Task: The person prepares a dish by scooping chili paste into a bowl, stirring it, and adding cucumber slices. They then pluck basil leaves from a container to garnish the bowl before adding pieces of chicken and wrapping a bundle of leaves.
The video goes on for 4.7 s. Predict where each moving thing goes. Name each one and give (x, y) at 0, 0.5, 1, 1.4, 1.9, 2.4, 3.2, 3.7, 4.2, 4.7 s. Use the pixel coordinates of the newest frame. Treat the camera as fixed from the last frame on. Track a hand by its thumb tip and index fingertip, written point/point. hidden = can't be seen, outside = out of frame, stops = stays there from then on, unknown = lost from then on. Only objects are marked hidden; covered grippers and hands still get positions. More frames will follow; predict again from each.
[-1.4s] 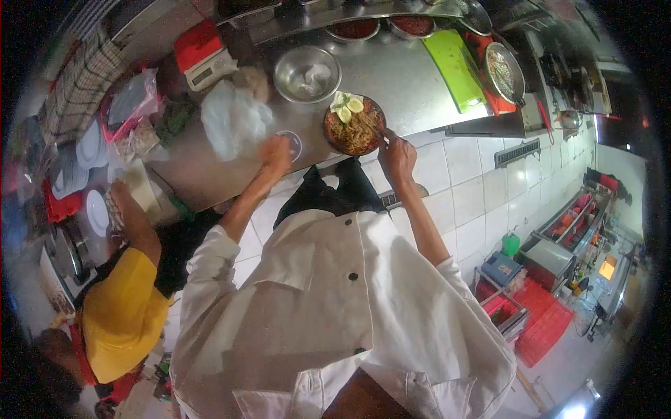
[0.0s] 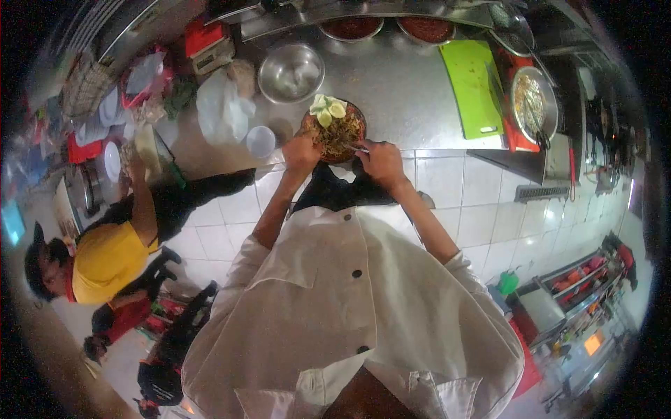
small clear plastic cup: (261, 140) (261, 140) (266, 141) (212, 89) (202, 28) (193, 30) stops
metal spoon: (355, 148) (350, 141) (307, 130) (276, 119) (252, 112) hidden hidden hidden hidden hidden
green cloth: (179, 95) (179, 95) (179, 95) (179, 95) (179, 95) (183, 93) (249, 121) (224, 139) (207, 147) (202, 138)
left hand: (321, 140)/(317, 131) (295, 138)/(289, 134) (257, 145)/(258, 151) (205, 97)/(209, 100) (202, 35)/(201, 33) (186, 92)/(173, 92) (228, 146)/(227, 137) (204, 148)/(209, 155) (183, 154)/(195, 156) (193, 165)/(191, 150)
right hand: (359, 148)/(360, 141) (363, 143)/(364, 138) (326, 130)/(325, 122) (290, 126)/(296, 120) (263, 120)/(269, 113) outside (246, 126)/(249, 116) (221, 145)/(224, 139) (195, 166)/(204, 158) (199, 157)/(200, 149)

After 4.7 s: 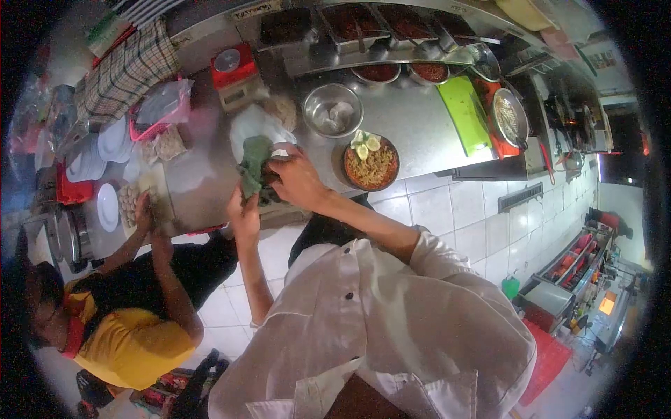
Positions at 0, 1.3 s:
green cloth: (254, 164) (210, 109)
left hand: (256, 187)/(252, 171) (244, 185)/(238, 185)
right hand: (272, 175)/(272, 166) (410, 144)/(403, 143)

